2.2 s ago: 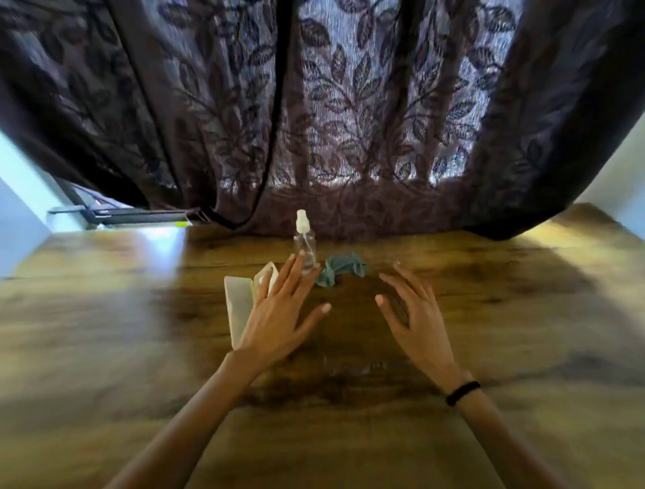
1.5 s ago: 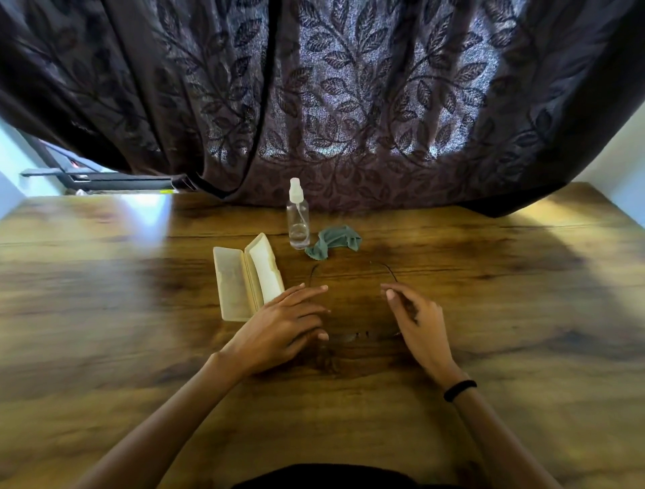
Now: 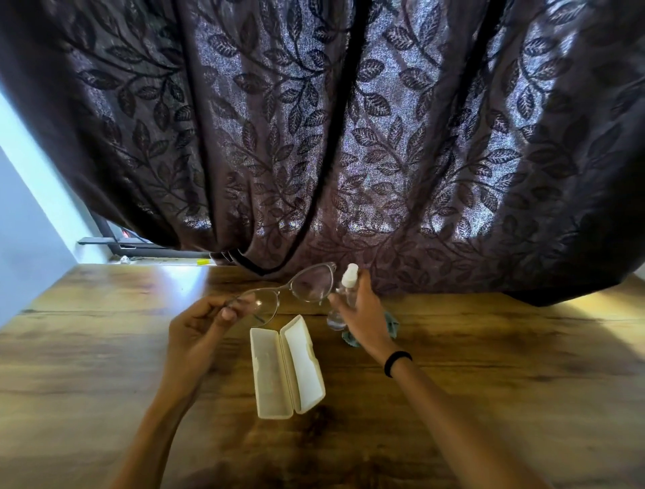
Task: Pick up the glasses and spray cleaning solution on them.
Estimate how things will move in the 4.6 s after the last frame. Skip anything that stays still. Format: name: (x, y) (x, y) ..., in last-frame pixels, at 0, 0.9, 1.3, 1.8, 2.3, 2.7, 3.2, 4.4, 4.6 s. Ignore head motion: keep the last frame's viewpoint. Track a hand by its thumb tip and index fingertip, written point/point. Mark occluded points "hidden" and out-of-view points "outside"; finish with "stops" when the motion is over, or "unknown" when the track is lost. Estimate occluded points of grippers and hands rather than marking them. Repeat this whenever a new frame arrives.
clear-framed glasses: (285, 288) (388, 289) (389, 290) (391, 289) (383, 269) (349, 266) (350, 299) (372, 300) (371, 300)
small clear spray bottle: (344, 297) (415, 341) (460, 338) (483, 340) (488, 352) (488, 352) (488, 352) (428, 338) (418, 344)
left hand: (233, 308)/(247, 305) (340, 297)/(353, 288) (336, 298)/(349, 290) (341, 294)/(356, 289) (336, 281)/(345, 285) (323, 282)/(329, 277) (337, 277)/(348, 264) (337, 316)/(340, 309) (337, 316)/(340, 309)
right hand: (330, 291)/(346, 271) (374, 328)/(381, 281) (417, 323)/(433, 276) (452, 330)/(485, 293) (465, 306)/(475, 285) (454, 280)/(454, 276) (433, 280)/(426, 273) (388, 326)/(400, 288) (375, 333)/(380, 296)

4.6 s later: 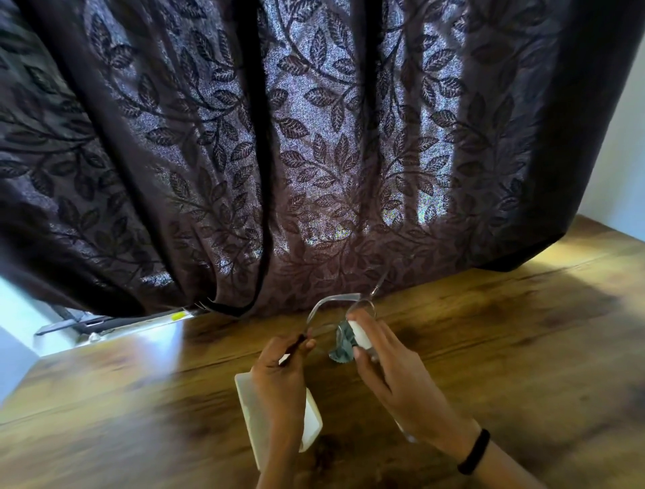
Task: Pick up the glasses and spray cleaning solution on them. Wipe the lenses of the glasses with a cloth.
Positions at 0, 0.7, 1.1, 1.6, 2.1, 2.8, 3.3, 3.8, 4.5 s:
clear-framed glasses: (341, 316) (340, 318) (333, 314) (322, 314) (313, 312) (322, 307) stops
small clear spray bottle: (375, 361) (424, 348) (433, 322) stops
green cleaning cloth: (344, 343) (344, 343) (344, 343) (344, 343) (343, 341) (354, 322) (319, 316) (307, 324) (304, 325)
left hand: (313, 341)/(312, 334) (310, 340)/(310, 330) (302, 332)/(302, 321) (292, 335)/(290, 325) (283, 332)/(279, 320) (294, 327)/(293, 316) (297, 330)/(294, 316) (296, 329)/(293, 317) (291, 329)/(287, 316)
right hand: (350, 350)/(342, 314) (407, 313)/(411, 278) (422, 300)/(433, 269) (408, 305)/(431, 264) (340, 336)/(351, 334) (370, 298)/(360, 293) (323, 321)/(319, 309) (317, 332)/(307, 328) (313, 330)/(295, 323)

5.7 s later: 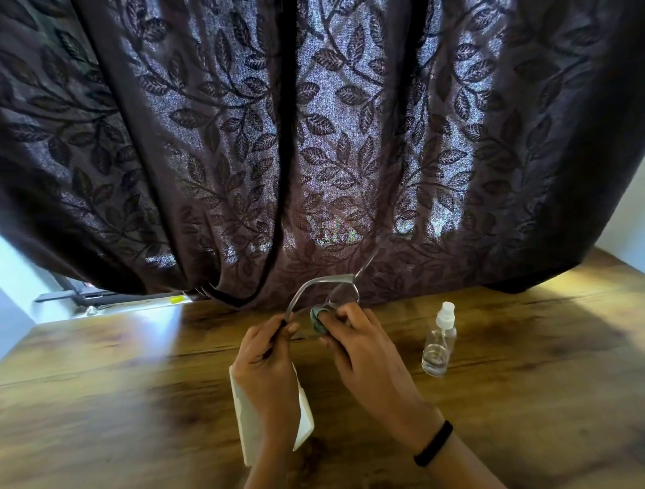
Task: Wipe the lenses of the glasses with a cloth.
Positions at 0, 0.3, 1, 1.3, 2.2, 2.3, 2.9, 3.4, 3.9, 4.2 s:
green cleaning cloth: (321, 320) (314, 337) (351, 298) (343, 300) (358, 293) (355, 292) (354, 299) (362, 342) (378, 370) (389, 380)
left hand: (291, 326)/(290, 313) (288, 330)/(282, 311) (284, 323)/(274, 303) (289, 323)/(285, 311) (291, 325)/(288, 313) (291, 325)/(289, 313) (285, 323)/(274, 304) (285, 323)/(274, 303) (281, 322)/(275, 311) (284, 325)/(281, 315)
right hand: (319, 334)/(313, 307) (317, 346)/(302, 327) (362, 306)/(347, 289) (355, 308)/(339, 299) (373, 299)/(353, 282) (370, 300)/(351, 284) (373, 311)/(352, 293) (350, 316)/(338, 302) (381, 362)/(377, 345) (384, 316)/(381, 303)

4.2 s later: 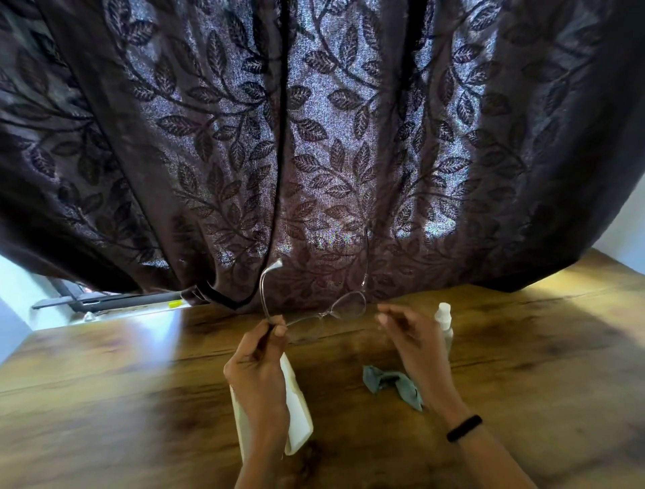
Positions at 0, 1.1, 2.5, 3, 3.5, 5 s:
clear-framed glasses: (326, 314) (328, 307) (330, 301) (329, 299) (319, 298) (311, 298)
green cleaning cloth: (392, 383) (392, 383) (339, 316) (319, 334) (329, 333) (368, 298)
left hand: (282, 328)/(279, 318) (339, 324)/(346, 292) (300, 323)/(297, 318) (301, 333)/(298, 331) (301, 325)/(296, 319) (279, 324)/(276, 325)
right hand: (381, 317)/(378, 305) (350, 310)/(343, 305) (351, 299)/(346, 290) (315, 322)/(303, 305) (321, 301)/(306, 288) (362, 271)/(355, 265)

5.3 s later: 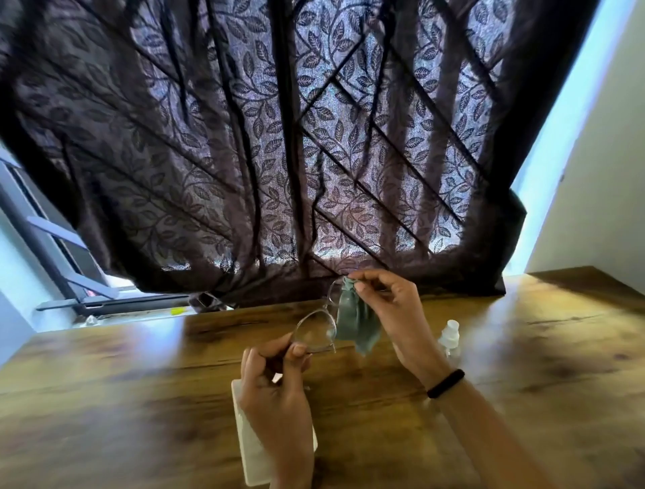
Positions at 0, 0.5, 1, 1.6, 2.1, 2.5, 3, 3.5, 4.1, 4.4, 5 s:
clear-framed glasses: (326, 310) (330, 309) (334, 314) (331, 319) (330, 316) (323, 296) (325, 303) (332, 302) (324, 308) (325, 308) (330, 308)
green cleaning cloth: (356, 319) (365, 325) (376, 325) (375, 351) (373, 342) (381, 352) (357, 387) (363, 366) (380, 325) (367, 308) (368, 350)
left hand: (298, 338)/(295, 335) (311, 348)/(311, 345) (315, 352)/(314, 345) (313, 355)/(306, 334) (317, 353)/(314, 340) (309, 336)/(307, 334) (311, 345)/(298, 330) (318, 345)/(305, 332) (296, 340)/(297, 342) (288, 349)/(303, 346) (288, 347)/(303, 346)
right hand: (355, 285)/(349, 277) (355, 287)/(349, 278) (360, 288)/(354, 278) (344, 307)/(336, 298) (341, 297)/(335, 288) (359, 307)/(353, 300) (319, 343)/(308, 335) (323, 316)/(312, 311) (383, 294)/(379, 288) (368, 287)/(370, 274) (350, 312)/(350, 307)

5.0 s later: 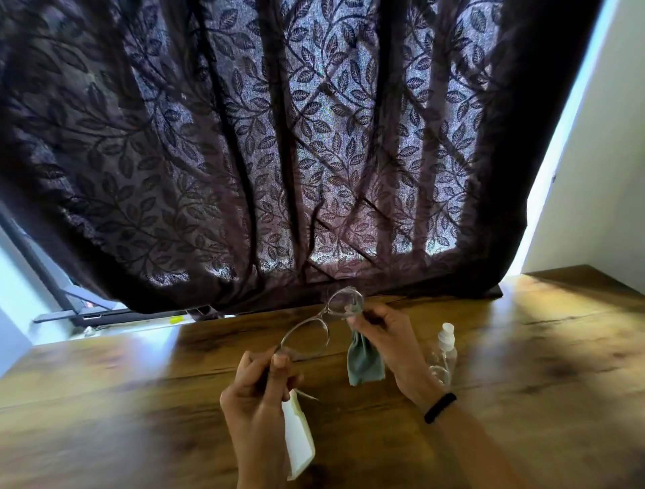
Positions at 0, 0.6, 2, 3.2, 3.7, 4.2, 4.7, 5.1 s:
clear-framed glasses: (324, 315) (321, 308) (295, 290) (313, 294) (308, 294) (314, 300) (304, 293) (297, 291)
green cleaning cloth: (364, 355) (359, 387) (371, 399) (318, 391) (342, 401) (317, 401) (339, 404) (372, 416)
left hand: (282, 354)/(297, 353) (282, 349)/(297, 345) (270, 339)/(281, 333) (290, 337)/(304, 337) (279, 332)/(296, 332) (294, 336)/(308, 343) (276, 331)/(293, 331) (270, 331)/(289, 330)
right hand: (345, 317)/(346, 313) (343, 359)/(340, 365) (349, 366)/(355, 358) (302, 385)/(308, 379) (324, 403)/(327, 389) (296, 365)/(306, 357) (324, 407)/(324, 397) (373, 391)/(371, 378)

